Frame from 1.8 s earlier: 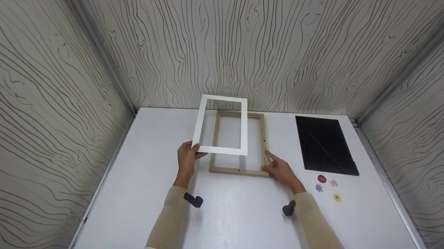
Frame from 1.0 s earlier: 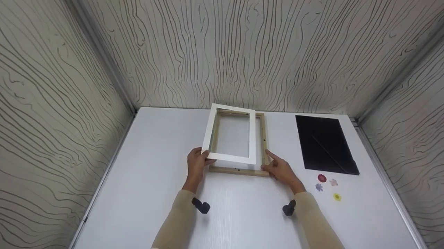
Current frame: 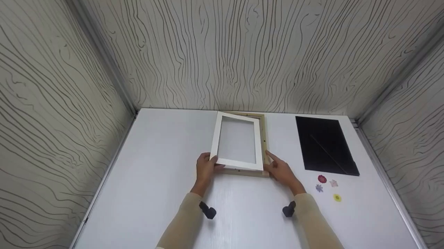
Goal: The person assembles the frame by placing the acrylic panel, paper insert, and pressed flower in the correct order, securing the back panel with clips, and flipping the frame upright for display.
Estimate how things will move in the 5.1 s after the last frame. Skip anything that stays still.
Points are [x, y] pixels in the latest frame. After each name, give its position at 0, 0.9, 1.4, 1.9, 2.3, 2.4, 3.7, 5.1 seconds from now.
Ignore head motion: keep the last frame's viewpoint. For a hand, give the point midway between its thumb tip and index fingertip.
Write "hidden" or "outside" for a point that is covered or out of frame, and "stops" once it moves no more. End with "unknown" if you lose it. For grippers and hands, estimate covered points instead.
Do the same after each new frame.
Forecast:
right hand: [270, 163] [269, 164] [269, 163] [269, 164] [269, 163] [269, 164] [274, 163] [334, 179]

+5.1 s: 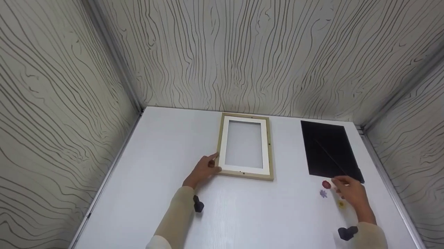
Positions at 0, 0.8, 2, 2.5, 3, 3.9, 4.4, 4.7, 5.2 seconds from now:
red pressed flower: [326, 185] [326, 185] [329, 185] [329, 186] [330, 185] [327, 172] [320, 166] [316, 163] [306, 156]
right hand: [339, 185] [338, 189] [335, 189] [335, 191] [336, 190] [333, 177] [327, 170] [323, 166] [314, 160]

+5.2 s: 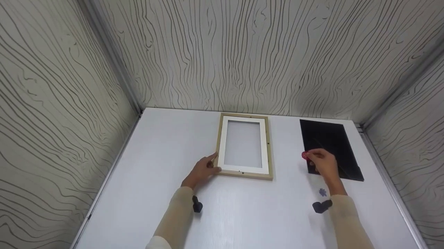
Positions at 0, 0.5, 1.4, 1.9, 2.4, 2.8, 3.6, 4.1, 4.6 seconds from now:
red pressed flower: [305, 155] [298, 152] [287, 146] [278, 144] [270, 143] [264, 142] [252, 142] [248, 143] [245, 142]
right hand: [313, 159] [305, 156] [294, 150] [286, 148] [279, 147] [272, 146] [260, 147] [255, 147] [253, 147]

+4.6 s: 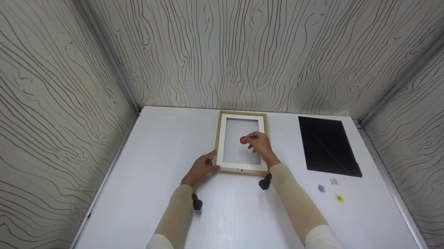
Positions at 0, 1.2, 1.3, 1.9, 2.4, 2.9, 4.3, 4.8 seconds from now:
red pressed flower: [243, 140] [238, 146] stops
right hand: [251, 144] [244, 151] [244, 151] [247, 152] [251, 151] [264, 151] [313, 163] [327, 169]

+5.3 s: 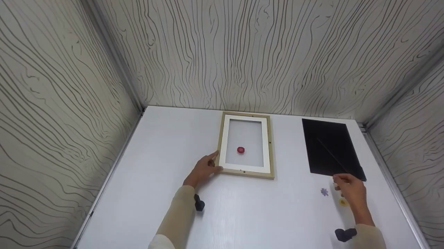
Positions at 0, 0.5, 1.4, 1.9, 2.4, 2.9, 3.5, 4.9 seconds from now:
pale pink pressed flower: [337, 185] [337, 185] [338, 185] [338, 185] [338, 185] [337, 181] [331, 172] [298, 152]
right hand: [340, 183] [346, 188] [345, 190] [346, 191] [347, 190] [345, 185] [337, 177] [306, 156]

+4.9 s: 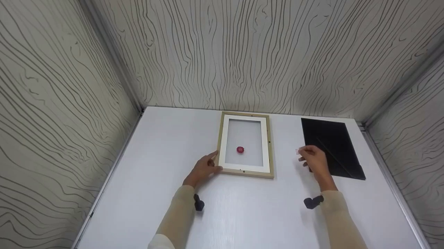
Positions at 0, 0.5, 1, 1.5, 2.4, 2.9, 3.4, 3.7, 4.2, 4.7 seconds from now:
pale pink pressed flower: [298, 151] [287, 148] [274, 144] [265, 142] [254, 142] [251, 143] [250, 146] stops
right hand: [305, 155] [294, 153] [281, 150] [272, 148] [261, 147] [259, 149] [257, 151] [258, 152] [260, 150] [263, 147]

